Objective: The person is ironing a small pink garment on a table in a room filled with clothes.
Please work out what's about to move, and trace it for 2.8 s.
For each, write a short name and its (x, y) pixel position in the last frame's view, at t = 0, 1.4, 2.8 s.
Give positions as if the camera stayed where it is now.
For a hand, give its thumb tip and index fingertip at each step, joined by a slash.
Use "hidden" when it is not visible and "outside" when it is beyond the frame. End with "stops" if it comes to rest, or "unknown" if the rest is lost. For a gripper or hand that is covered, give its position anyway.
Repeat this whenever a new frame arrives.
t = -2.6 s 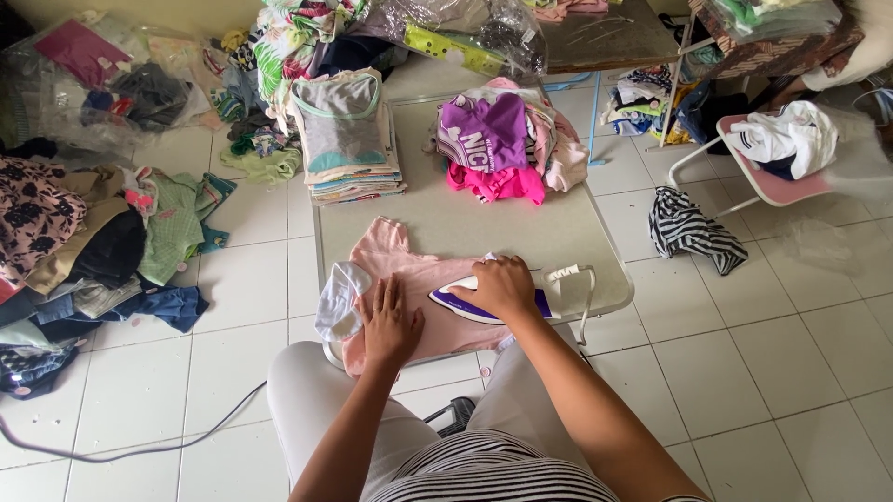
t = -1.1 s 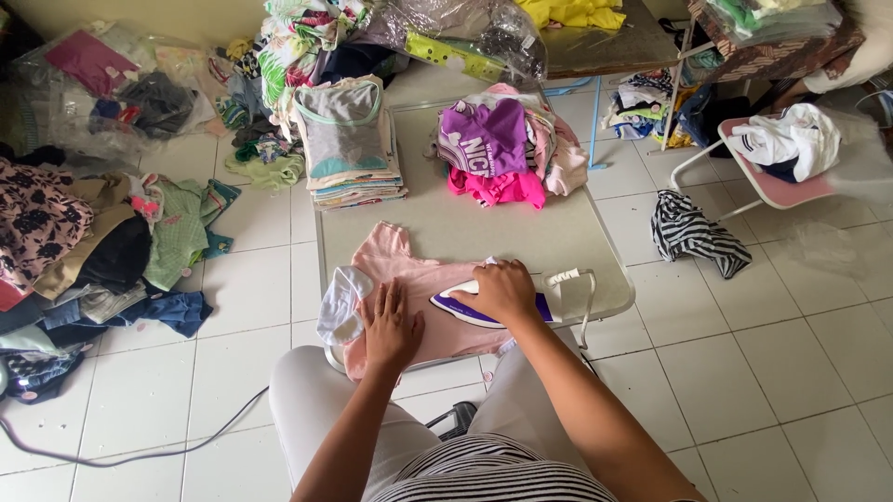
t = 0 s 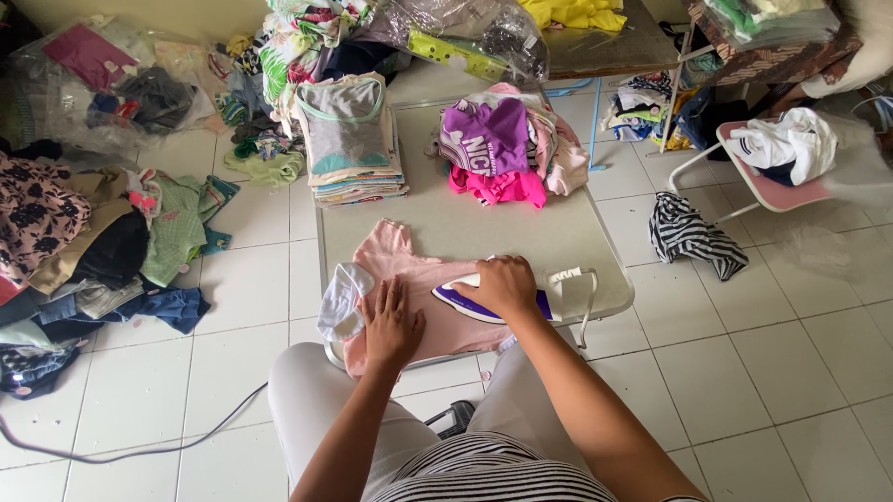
purple and white iron: (493, 301) (497, 294) (588, 268)
left hand: (421, 316)/(406, 282) (421, 317)/(407, 283) (340, 369)/(314, 361)
right hand: (457, 286)/(484, 278) (467, 275)/(494, 267) (621, 308)/(623, 310)

